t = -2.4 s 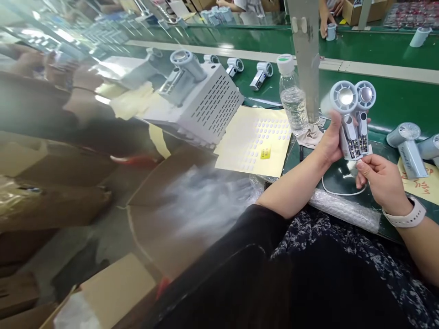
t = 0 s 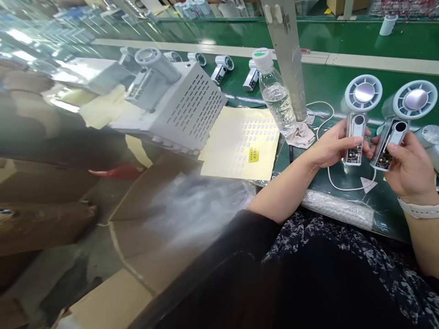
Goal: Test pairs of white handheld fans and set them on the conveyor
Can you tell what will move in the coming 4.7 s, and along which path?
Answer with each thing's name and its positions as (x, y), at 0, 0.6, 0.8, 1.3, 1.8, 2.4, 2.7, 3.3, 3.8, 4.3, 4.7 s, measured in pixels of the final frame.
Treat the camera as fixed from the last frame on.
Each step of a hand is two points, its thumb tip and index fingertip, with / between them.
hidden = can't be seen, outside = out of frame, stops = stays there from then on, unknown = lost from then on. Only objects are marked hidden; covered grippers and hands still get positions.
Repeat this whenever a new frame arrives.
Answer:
white handheld fan: (358, 117) (352, 117) (355, 119) (357, 122) (357, 120) (346, 114) (357, 116) (364, 117) (364, 118) stops
white handheld fan: (401, 122) (397, 127) (397, 127) (392, 130) (393, 128) (392, 126) (396, 124) (401, 123) stops
left hand: (369, 134)/(366, 132) (364, 127)/(358, 127) (367, 133)/(359, 128) (367, 131)/(359, 129) (369, 129)/(360, 126) (345, 118)/(348, 114) (356, 123)/(349, 120) (362, 125)/(353, 121) stops
right hand: (381, 143)/(386, 137) (381, 143)/(387, 137) (380, 146)/(387, 138) (376, 144)/(384, 138) (376, 144)/(383, 137) (379, 143)/(380, 139) (386, 143)/(384, 136) (390, 144)/(387, 135) (385, 147)/(387, 136) (385, 149)/(391, 131) (385, 154)/(391, 134)

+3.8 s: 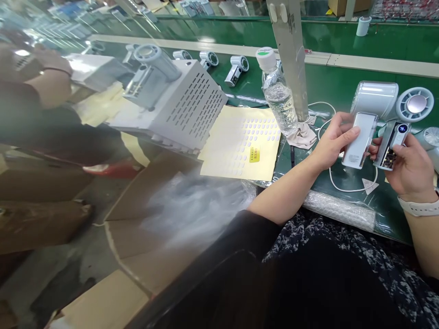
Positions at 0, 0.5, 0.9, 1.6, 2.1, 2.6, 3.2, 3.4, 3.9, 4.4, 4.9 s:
white handheld fan: (367, 119) (367, 120) (365, 121) (365, 122) (365, 123) (363, 125) (359, 123) (358, 123) (359, 122) (372, 124) (354, 131)
white handheld fan: (403, 125) (408, 123) (406, 126) (404, 130) (404, 130) (403, 128) (397, 127) (398, 127) (409, 128) (408, 133) (407, 146)
left hand: (365, 125)/(355, 123) (368, 127)/(354, 124) (367, 127)/(353, 125) (368, 129)/(354, 125) (368, 130)/(354, 126) (365, 128)/(352, 127) (361, 124)/(351, 126) (360, 125)/(350, 126) (355, 125)/(348, 126) (366, 131)/(358, 127) (369, 142)/(363, 134)
right hand: (387, 148)/(388, 138) (387, 151)/(393, 133) (387, 156)/(394, 135) (386, 158)/(394, 137) (386, 157)/(393, 138) (386, 153)/(393, 136) (381, 147)/(387, 136) (382, 146)/(389, 135) (399, 139)/(402, 137) (417, 138)/(401, 150) (416, 138)/(393, 150)

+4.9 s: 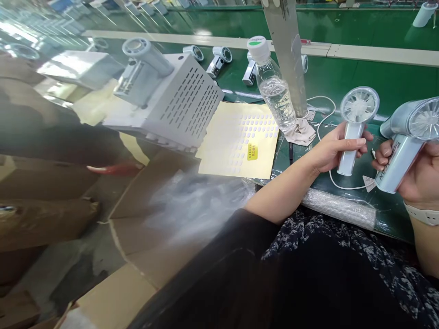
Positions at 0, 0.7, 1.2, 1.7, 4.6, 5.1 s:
white handheld fan: (355, 126) (368, 128) (369, 131) (368, 133) hidden hidden
white handheld fan: (410, 142) (417, 132) (402, 139) (403, 140) hidden hidden
white handheld fan: (250, 70) (250, 70) (250, 70) (250, 70) (250, 70) (218, 45)
left hand: (370, 138)/(364, 129) (366, 133)/(362, 123) (368, 127)/(353, 133) (367, 130)/(352, 133) (347, 166)/(353, 160) unknown
right hand: (420, 133)/(396, 146) (427, 127)/(410, 129) (397, 133)/(390, 136) (404, 139)/(390, 134) unknown

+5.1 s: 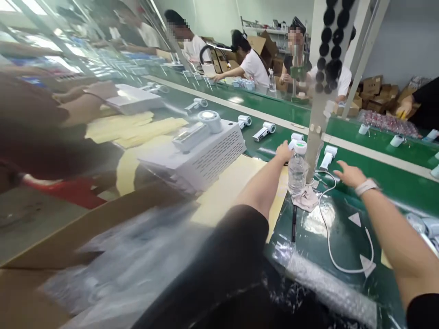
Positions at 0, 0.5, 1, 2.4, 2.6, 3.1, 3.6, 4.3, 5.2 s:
white handheld fan: (270, 135) (256, 121) (351, 171) (334, 185) (338, 187) (345, 195) (368, 211) (361, 193) (360, 193)
white handheld fan: (329, 156) (336, 158) (372, 193) (355, 192) (360, 194) (368, 200) (384, 209) (410, 225) (404, 225)
white charging cable: (340, 268) (340, 268) (340, 268) (338, 267) (338, 267) (340, 273) (349, 267) stops
right hand: (334, 186)/(337, 176) (328, 162)/(332, 161) (365, 207)/(361, 184) (357, 230)/(354, 240) (358, 228)/(358, 239) (360, 230)/(361, 244) unknown

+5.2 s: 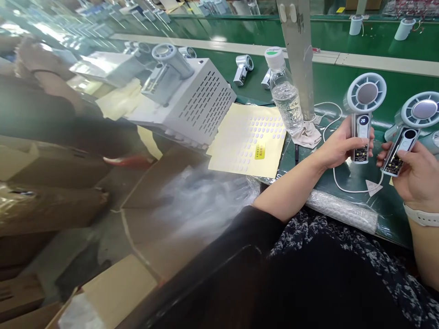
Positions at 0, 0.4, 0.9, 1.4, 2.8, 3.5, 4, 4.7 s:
white handheld fan: (364, 115) (366, 120) (372, 124) (371, 125) (374, 134) (366, 130) (380, 133) (377, 133)
white handheld fan: (412, 131) (414, 132) (412, 132) (414, 132) (405, 143) (412, 145) (417, 143) (408, 146)
left hand: (375, 141)/(365, 123) (379, 139)/(366, 127) (384, 141)/(370, 131) (386, 145)/(371, 127) (383, 150)/(376, 135) (363, 130)/(366, 130) (383, 145)/(361, 137) (380, 155)/(365, 136)
right hand: (394, 154)/(395, 146) (400, 149)/(397, 146) (395, 149)/(392, 147) (397, 150)/(392, 146) (413, 142)/(395, 143) (421, 144)/(409, 143) (415, 144)/(420, 131) (397, 156)/(421, 138)

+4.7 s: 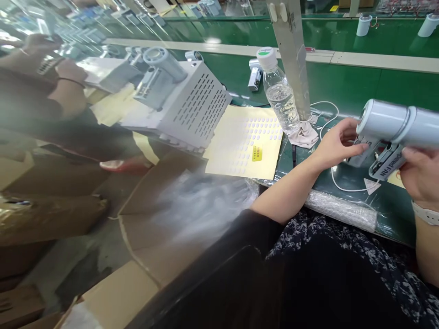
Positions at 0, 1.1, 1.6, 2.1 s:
white handheld fan: (374, 131) (347, 128) (331, 130) (324, 115)
white handheld fan: (405, 143) hidden outside (424, 161)
left hand: (377, 154)/(362, 135) (338, 132)/(321, 104) (320, 111)/(312, 97) (344, 118)/(309, 94)

